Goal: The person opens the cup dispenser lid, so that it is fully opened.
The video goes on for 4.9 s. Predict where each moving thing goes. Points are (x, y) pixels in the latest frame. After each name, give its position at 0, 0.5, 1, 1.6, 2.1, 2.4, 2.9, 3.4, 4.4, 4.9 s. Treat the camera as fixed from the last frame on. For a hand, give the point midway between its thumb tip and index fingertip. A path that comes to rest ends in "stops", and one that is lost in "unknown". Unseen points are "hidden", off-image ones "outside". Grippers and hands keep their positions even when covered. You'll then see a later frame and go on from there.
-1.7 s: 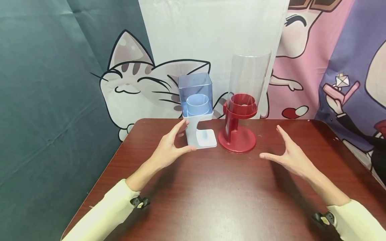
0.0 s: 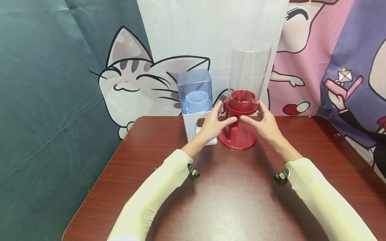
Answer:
red cup dispenser stand: (239, 119) (240, 119) (242, 122) (241, 130) (235, 142) (233, 149) (228, 157) (226, 161) (225, 164) (225, 164)
clear cylindrical dispenser lid: (248, 79) (248, 78) (251, 80) (250, 84) (245, 93) (242, 99) (236, 107) (232, 112) stops
left hand: (229, 109) (230, 106) (232, 107) (231, 115) (223, 126) (217, 133) (212, 142) (208, 148) (205, 148) (207, 141)
right hand: (248, 107) (247, 105) (250, 108) (252, 116) (249, 127) (246, 134) (242, 143) (239, 149) (239, 149) (237, 133)

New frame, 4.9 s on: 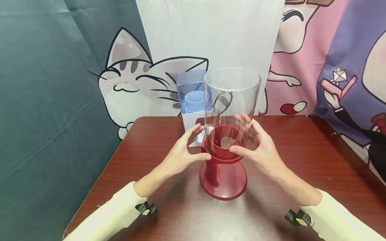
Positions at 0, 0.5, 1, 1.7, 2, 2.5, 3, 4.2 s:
left hand: (206, 139) (218, 142) (220, 144) (223, 146) stops
right hand: (235, 131) (235, 105) (233, 85) (232, 79) (231, 79) (232, 79) (236, 76) (235, 77)

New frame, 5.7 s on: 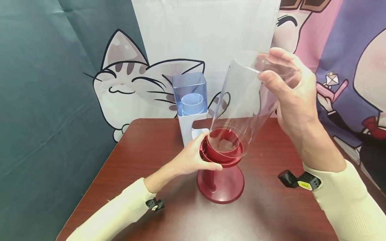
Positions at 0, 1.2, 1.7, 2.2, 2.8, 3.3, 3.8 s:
clear cylindrical dispenser lid: (249, 105) (282, 100) (284, 104) (287, 109) (289, 116) (290, 120) (289, 122)
right hand: (265, 60) (300, 68) (299, 75) (301, 82) (299, 91) (302, 96) (300, 98)

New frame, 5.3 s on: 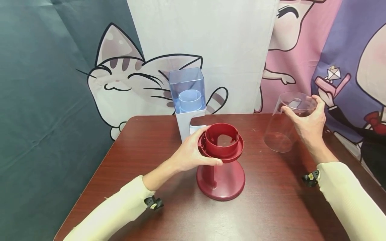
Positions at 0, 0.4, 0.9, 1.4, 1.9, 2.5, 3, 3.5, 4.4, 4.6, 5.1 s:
red cup dispenser stand: (221, 161) (228, 144) (234, 131) (238, 126) (242, 125) (242, 123) stops
left hand: (219, 144) (225, 127) (233, 113) (238, 108) (243, 109) (240, 105) (235, 106) (233, 114) (193, 135) (181, 133) (160, 123)
right hand: (298, 101) (298, 101) (299, 102) (299, 102) (299, 102) (299, 102) (299, 102) (299, 102) (307, 100) (310, 99) (278, 97)

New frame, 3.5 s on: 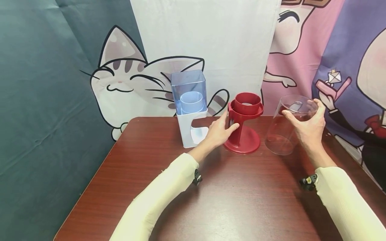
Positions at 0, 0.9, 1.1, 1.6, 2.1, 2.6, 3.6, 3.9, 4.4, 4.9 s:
white cup dispenser stand: (192, 122) (192, 122) (192, 122) (192, 122) (192, 122) (192, 122) (193, 122) (195, 124) (202, 135) (208, 149)
blue transparent square dispenser lid: (189, 92) (189, 92) (189, 92) (189, 92) (189, 92) (189, 92) (190, 91) (189, 93) (198, 103) (206, 116)
left hand: (234, 116) (194, 136) (182, 134) (162, 124) (158, 115) (165, 108) (183, 108) (183, 111) (189, 122) (193, 136)
right hand: (300, 104) (307, 103) (311, 101) (279, 100) (237, 105) (211, 105) (200, 106) (201, 107) (212, 119) (221, 135)

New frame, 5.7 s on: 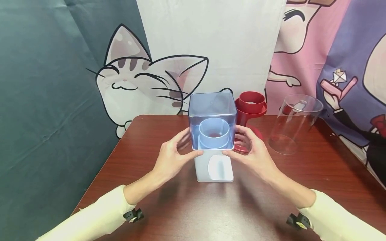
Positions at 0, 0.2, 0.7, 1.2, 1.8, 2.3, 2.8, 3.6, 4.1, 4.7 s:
right hand: (228, 140) (229, 134) (225, 115) (223, 104) (221, 103) (221, 103) (222, 103) (222, 103) (223, 98) (224, 98)

